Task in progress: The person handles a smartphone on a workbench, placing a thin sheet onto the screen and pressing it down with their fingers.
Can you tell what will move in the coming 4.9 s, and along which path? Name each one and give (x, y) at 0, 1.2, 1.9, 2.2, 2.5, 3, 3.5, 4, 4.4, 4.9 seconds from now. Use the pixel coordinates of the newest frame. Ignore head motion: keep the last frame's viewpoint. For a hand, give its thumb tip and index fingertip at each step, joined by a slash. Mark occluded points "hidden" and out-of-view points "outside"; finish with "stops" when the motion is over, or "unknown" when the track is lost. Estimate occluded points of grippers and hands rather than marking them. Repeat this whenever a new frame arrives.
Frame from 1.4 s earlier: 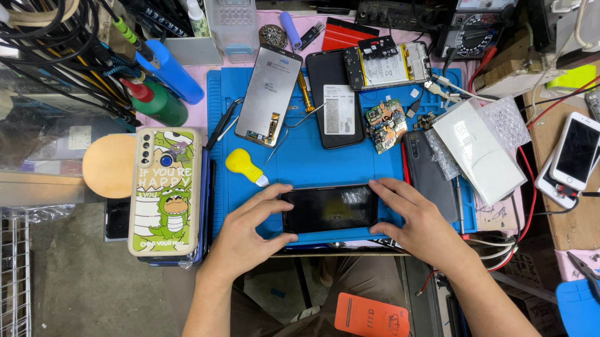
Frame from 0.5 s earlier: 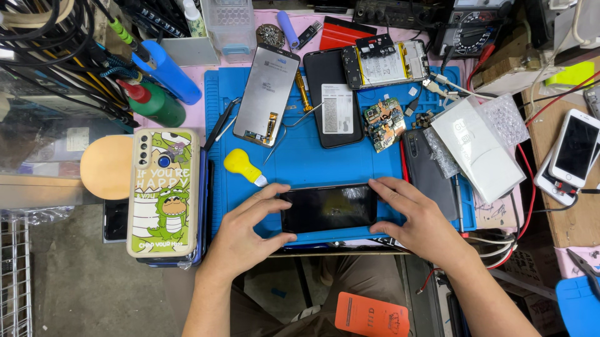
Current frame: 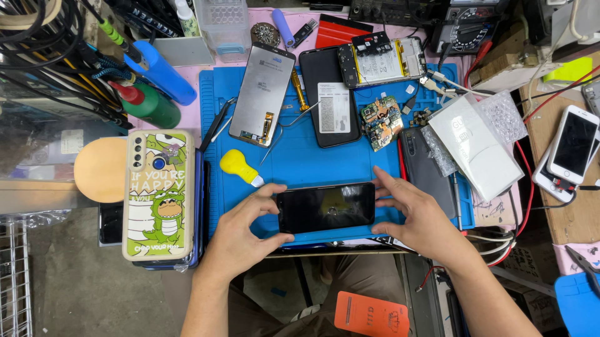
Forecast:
black smartphone: (326, 208) (343, 254) (349, 291) (350, 302) (351, 308) (345, 310) (351, 313) (349, 317) (345, 319) (342, 316)
left hand: (291, 237)/(275, 211) (290, 304)/(268, 233) outside/(267, 276) outside/(268, 293) outside/(270, 297) (270, 326)/(269, 301) outside/(268, 297) outside/(267, 303) outside/(259, 308) (264, 321)/(258, 315)
right hand: (373, 232)/(373, 166) (387, 295)/(413, 190) (387, 314)/(411, 219) (389, 322)/(415, 228) (390, 328)/(412, 233) (387, 331)/(402, 236) outside/(408, 235) outside/(411, 242) outside/(408, 244) (388, 336)/(400, 241)

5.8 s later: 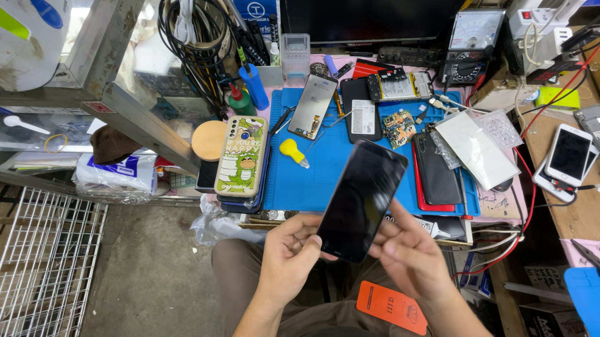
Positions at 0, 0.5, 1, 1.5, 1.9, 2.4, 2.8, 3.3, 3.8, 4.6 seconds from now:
black smartphone: (362, 201) (352, 191) (351, 194) (353, 203) (352, 216) (354, 221) (354, 231) (353, 235) (361, 242) (354, 244)
left hand: (319, 237)/(330, 220) (325, 241)/(331, 222) (324, 244)/(329, 227) (330, 249)/(332, 234) (329, 246)/(329, 234) (330, 240)/(330, 241) (337, 256)/(341, 226) (333, 258)/(339, 231) (340, 264)/(346, 235) (328, 252)/(333, 247)
right hand: (393, 247)/(382, 198) (371, 252)/(362, 209) (392, 238)/(360, 226) (380, 233)/(365, 218) (377, 248)/(363, 231) (377, 255)/(364, 233) (381, 244)/(378, 254) (388, 242)/(369, 231) (378, 249)/(368, 229) (380, 256)/(366, 237)

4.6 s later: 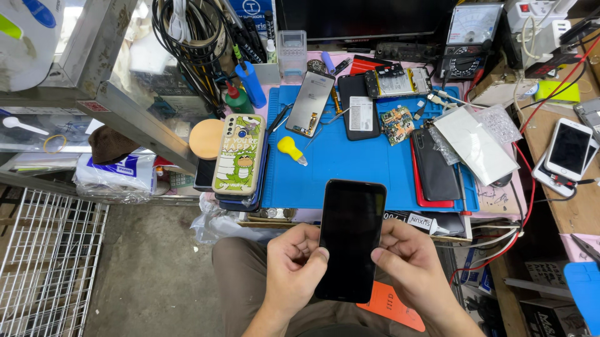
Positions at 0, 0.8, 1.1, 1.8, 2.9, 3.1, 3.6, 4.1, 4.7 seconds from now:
black smartphone: (350, 241) (349, 245) (348, 247) (345, 251) (349, 266) stops
left hand: (324, 250)/(329, 245) (328, 267)/(337, 249) (332, 258)/(338, 249) (325, 255)/(329, 260) (311, 261)/(333, 222) (320, 276)/(341, 243) (325, 264)/(334, 261) (321, 267)/(338, 250) (341, 265)/(334, 216)
right hand: (375, 252)/(362, 233) (374, 260)/(365, 241) (373, 264)/(366, 248) (368, 265)/(365, 253) (377, 241)/(379, 236) (381, 244)/(385, 238) (379, 250)/(386, 241) (380, 244)/(387, 237) (380, 243)/(373, 230)

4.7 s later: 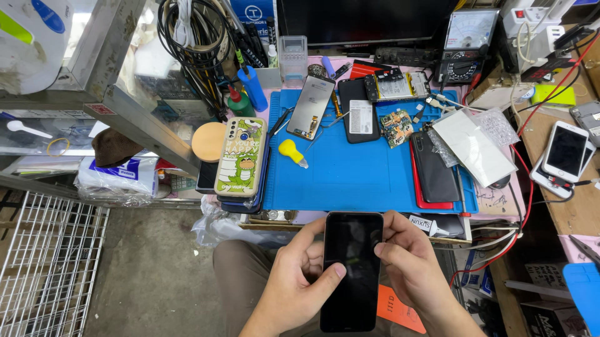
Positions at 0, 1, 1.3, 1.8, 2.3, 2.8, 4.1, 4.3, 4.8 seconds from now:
black smartphone: (352, 271) (347, 185) (344, 185) (346, 186) (358, 186) stops
small blue and white sticker sheet: hidden hidden hidden hidden hidden hidden (247, 303) (306, 284) (339, 238)
left hand: (341, 267)/(335, 219) (201, 236)/(206, 226) (207, 216)/(204, 212) (210, 215)/(205, 208) (213, 215)/(215, 211) (215, 201)/(207, 200) (241, 298)/(241, 287) (300, 286)/(291, 274) (245, 270)/(242, 256)
right hand: (380, 246)/(373, 233) (360, 213)/(351, 164) (358, 215)/(346, 163) (359, 214)/(348, 167) (362, 228)/(359, 209) (328, 308)/(318, 294) (334, 327)/(313, 290) (313, 290)/(304, 259) (344, 242)/(342, 225)

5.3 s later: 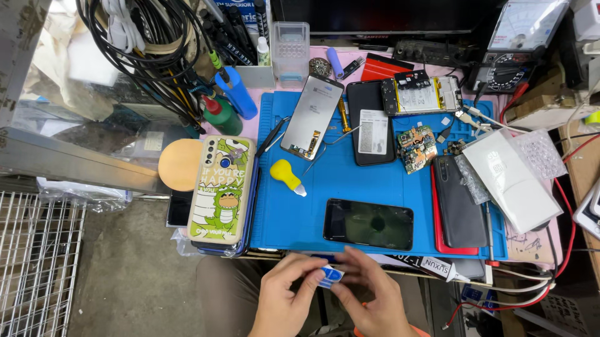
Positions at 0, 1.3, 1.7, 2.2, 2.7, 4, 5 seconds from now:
black smartphone: (368, 225) (368, 225) (368, 225) (368, 225) (362, 230) (359, 239) (357, 239)
small blue and white sticker sheet: (329, 276) (330, 299) (332, 264) hidden hidden hidden hidden
round white dust-removal sticker: hidden hidden (325, 254) (375, 245) (384, 230) (357, 189) (354, 185)
left hand: (320, 274)/(321, 261) (326, 303)/(328, 292) (316, 292)/(319, 269) (344, 286)/(349, 251) (328, 248)/(342, 196) (334, 221)/(338, 193) (332, 218)/(338, 192)
right hand: (338, 288)/(344, 256) (345, 285)/(338, 290) (347, 286)/(345, 267) (385, 249)/(379, 246) (390, 232)/(393, 229) (362, 188)/(371, 190) (359, 187)/(365, 184)

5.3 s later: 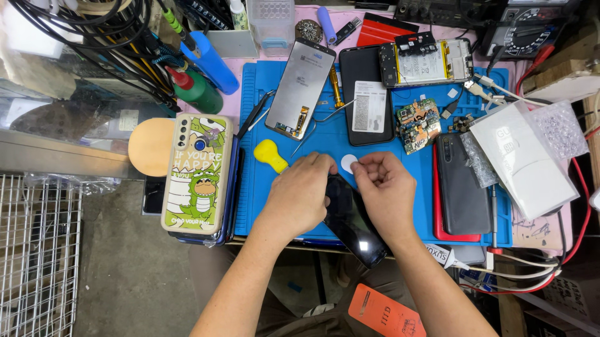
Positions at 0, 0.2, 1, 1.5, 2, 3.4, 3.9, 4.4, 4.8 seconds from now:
round white dust-removal sticker: (349, 163) (349, 163) (350, 161) (351, 162) (347, 165) (345, 166) (343, 167) (349, 163) (367, 152)
left hand: (325, 201)/(331, 173) (325, 201)/(331, 174) (324, 201)/(332, 173) (319, 195)/(329, 171) (322, 199)/(330, 173) (327, 203)/(331, 159) (324, 199)/(332, 153) (325, 202)/(334, 152) (323, 222)/(339, 142)
right hand: (355, 166)/(361, 162) (355, 165)/(361, 162) (356, 164)/(360, 160) (360, 163)/(357, 158) (355, 165)/(358, 158) (353, 165)/(357, 161) (354, 166)/(353, 160) (358, 163)/(354, 156) (373, 156)/(369, 150)

